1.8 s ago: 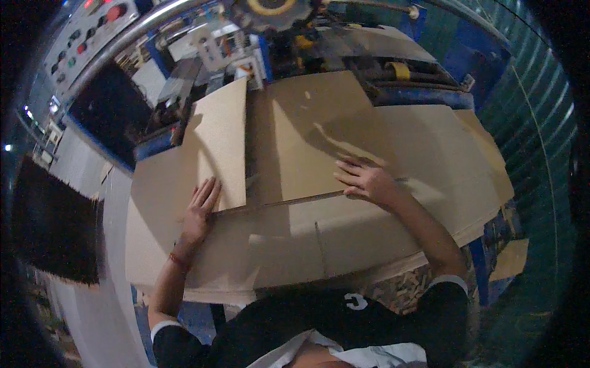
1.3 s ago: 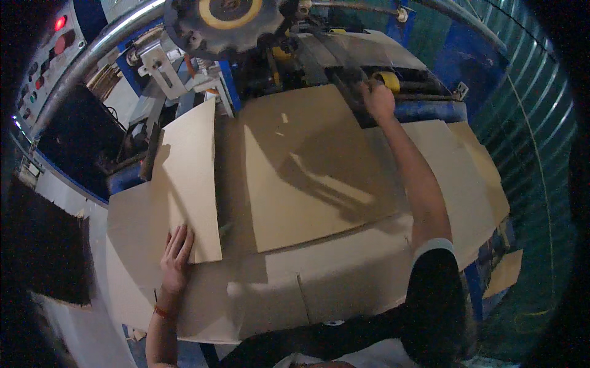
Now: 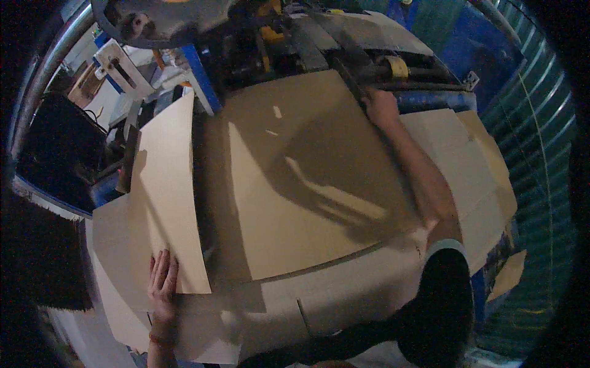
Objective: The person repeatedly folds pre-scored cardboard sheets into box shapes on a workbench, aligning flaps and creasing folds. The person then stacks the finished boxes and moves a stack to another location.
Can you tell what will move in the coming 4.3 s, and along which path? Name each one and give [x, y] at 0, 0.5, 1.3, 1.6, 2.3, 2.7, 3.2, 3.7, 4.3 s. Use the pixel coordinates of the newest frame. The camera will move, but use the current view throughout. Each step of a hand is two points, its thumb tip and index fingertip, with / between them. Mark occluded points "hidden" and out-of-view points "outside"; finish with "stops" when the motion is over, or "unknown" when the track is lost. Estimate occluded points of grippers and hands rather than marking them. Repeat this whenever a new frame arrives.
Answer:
scored cardboard sheet: [265, 182] [267, 181] [264, 180] [263, 180] [252, 186] [245, 187] [252, 117] hidden hidden
scored cardboard sheet: [300, 296] [300, 296] [300, 296] [300, 296] [300, 296] [300, 296] [300, 296] [300, 296] [311, 249]
left hand: [174, 278]/[176, 258] [172, 277]/[171, 257] [173, 276]/[170, 259] [172, 275]/[171, 259] [175, 273]/[175, 256] [175, 270]/[174, 250] [156, 201]/[149, 179] [125, 323]/[116, 330] [116, 328]/[114, 320]
right hand: [364, 100]/[363, 89] [359, 98]/[364, 94] [357, 95]/[360, 92] [354, 56]/[356, 40] [347, 55]/[360, 51] [360, 256]/[345, 213] [309, 164]/[303, 138] [392, 260]/[390, 237] [449, 255]/[470, 248]

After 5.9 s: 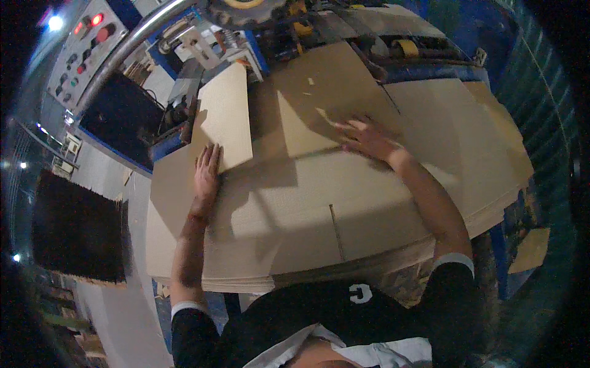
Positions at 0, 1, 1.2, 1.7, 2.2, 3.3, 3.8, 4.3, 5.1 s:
scored cardboard sheet: [323, 189] [339, 178] [331, 167] [291, 201] [293, 166] hidden hidden hidden hidden
scored cardboard sheet: hidden hidden hidden [451, 152] [451, 152] [364, 162] [371, 151] [269, 214] [260, 151]
left hand: [216, 169]/[218, 147] [141, 265]/[143, 259] [121, 267]/[121, 258] [183, 272]/[178, 261] [221, 243]/[229, 223] [151, 263]/[153, 267] [103, 265]/[107, 256] [169, 271]/[162, 263] [222, 211]/[225, 189]
right hand: [344, 150]/[336, 126] [475, 207]/[493, 206] [487, 195]/[500, 195] [409, 266]/[404, 258] [389, 223]/[381, 202] [476, 211]/[492, 203] [489, 199]/[500, 196] [437, 257]/[444, 248] [361, 190]/[353, 172]

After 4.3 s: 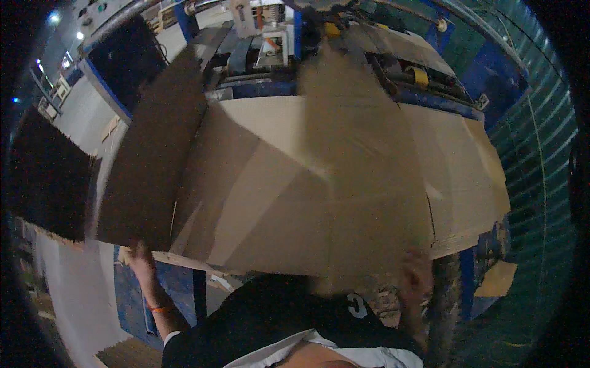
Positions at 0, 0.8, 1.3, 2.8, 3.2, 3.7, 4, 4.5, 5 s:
scored cardboard sheet: [295, 184] [282, 127] [275, 61] hidden hidden hidden hidden hidden hidden
scored cardboard sheet: [456, 175] [456, 175] [456, 175] [295, 187] [289, 140] [311, 77] [311, 77] hidden hidden
scored cardboard sheet: hidden hidden hidden [449, 183] [449, 183] [449, 183] [349, 184] [298, 170] [297, 191]
left hand: [142, 237]/[136, 226] [215, 181]/[224, 160] [194, 157]/[162, 141] [217, 246]/[229, 228] [211, 192]/[223, 171] [179, 149]/[162, 130] [131, 214]/[125, 214] [100, 193]/[96, 191] [179, 239]/[178, 222]
right hand: [417, 262]/[425, 254] [356, 190]/[351, 172] [401, 162]/[405, 139] [369, 268]/[364, 257] [369, 206]/[366, 178] [384, 164]/[397, 143] [448, 211]/[466, 213] [477, 204]/[490, 203] [389, 262]/[390, 251]

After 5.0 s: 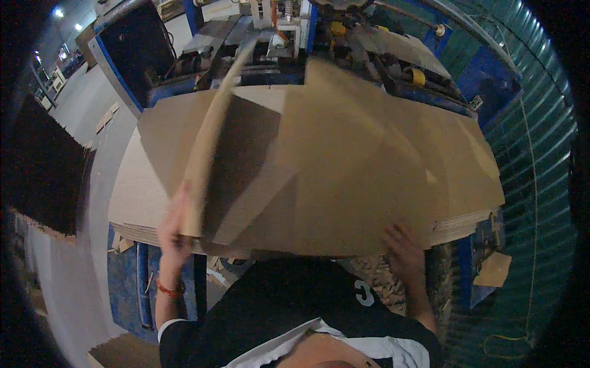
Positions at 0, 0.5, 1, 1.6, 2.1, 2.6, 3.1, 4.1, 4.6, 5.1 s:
scored cardboard sheet: [309, 170] [299, 132] [310, 69] hidden hidden hidden hidden hidden hidden hidden
scored cardboard sheet: [452, 170] [452, 170] [452, 170] [308, 165] [336, 55] [277, 190] [314, 188] [316, 125] [330, 64] hidden
scored cardboard sheet: [134, 184] [134, 184] [134, 184] [134, 184] [134, 184] [134, 184] [134, 184] [134, 184] [134, 184] [327, 160]
left hand: [186, 221]/[185, 202] [226, 188]/[238, 164] [240, 124]/[232, 93] [282, 241]/[276, 199] [198, 223]/[179, 169] [109, 222]/[118, 207] [128, 209]/[126, 201] [217, 181]/[233, 160] [191, 133]/[174, 111] [140, 196]/[122, 198]
right hand: [393, 243]/[394, 232] [364, 197]/[361, 174] [346, 107]/[352, 99] [374, 92]/[385, 93] outside/[493, 1] [404, 249]/[418, 246] [476, 247]/[481, 237] [340, 190]/[338, 163] [376, 138]/[382, 130] [454, 202]/[467, 201]

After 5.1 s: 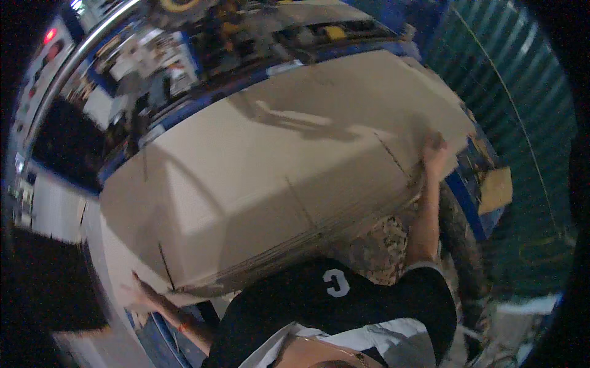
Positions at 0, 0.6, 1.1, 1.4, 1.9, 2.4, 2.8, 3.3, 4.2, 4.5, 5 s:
scored cardboard sheet: [272, 161] [245, 187] [240, 179] [226, 139] [241, 174] [239, 174] [249, 182] [250, 176] [218, 158] [204, 119] [139, 91]
scored cardboard sheet: hidden hidden [394, 119] [394, 119] [394, 119] [394, 119] [394, 119] [394, 119] [394, 119] [394, 119] [222, 185]
left hand: [131, 272]/[119, 280] [132, 284]/[129, 279] [192, 269]/[196, 247] [175, 229]/[171, 204] [215, 270]/[205, 251] [183, 224]/[173, 210] [192, 221]/[186, 213] [213, 221]/[198, 210] [191, 229]/[191, 205] [187, 163]/[184, 140] [137, 273]/[127, 295]
right hand: [425, 141]/[439, 134] [414, 172]/[419, 158] [339, 226]/[322, 208] [304, 175]/[295, 152] [317, 123]/[329, 107] [328, 122]/[323, 123] [327, 136]/[321, 140] [329, 122]/[326, 126] [334, 191]/[319, 153] [302, 129]/[297, 104] [420, 141]/[438, 132]

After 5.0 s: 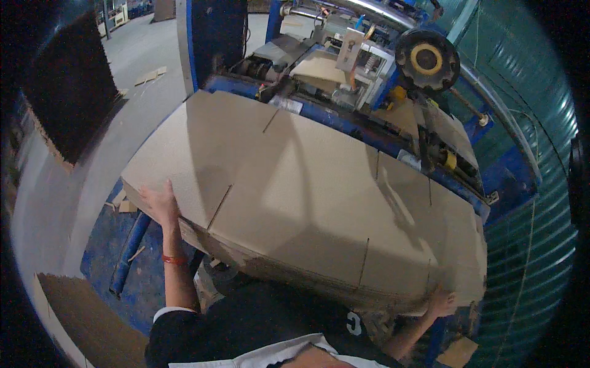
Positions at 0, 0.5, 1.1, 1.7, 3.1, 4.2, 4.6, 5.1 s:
scored cardboard sheet: [309, 193] [312, 204] [332, 214] [331, 189] [340, 181] [406, 115] hidden hidden
scored cardboard sheet: hidden hidden hidden [448, 250] [448, 250] [375, 225] [366, 220] [329, 215]
left hand: [170, 177]/[138, 180] [128, 157]/[119, 150] [159, 189]/[157, 172] [247, 223]/[268, 212] [248, 213]/[266, 184] [160, 180]/[151, 167] [141, 148]/[127, 140] [149, 170]/[153, 165]
right hand: [443, 280]/[457, 283] [444, 287]/[453, 280] [439, 299]/[451, 290] [377, 275]/[380, 257] [377, 270]/[396, 240] [434, 287]/[448, 291] [461, 286]/[463, 286] [429, 304]/[440, 295]

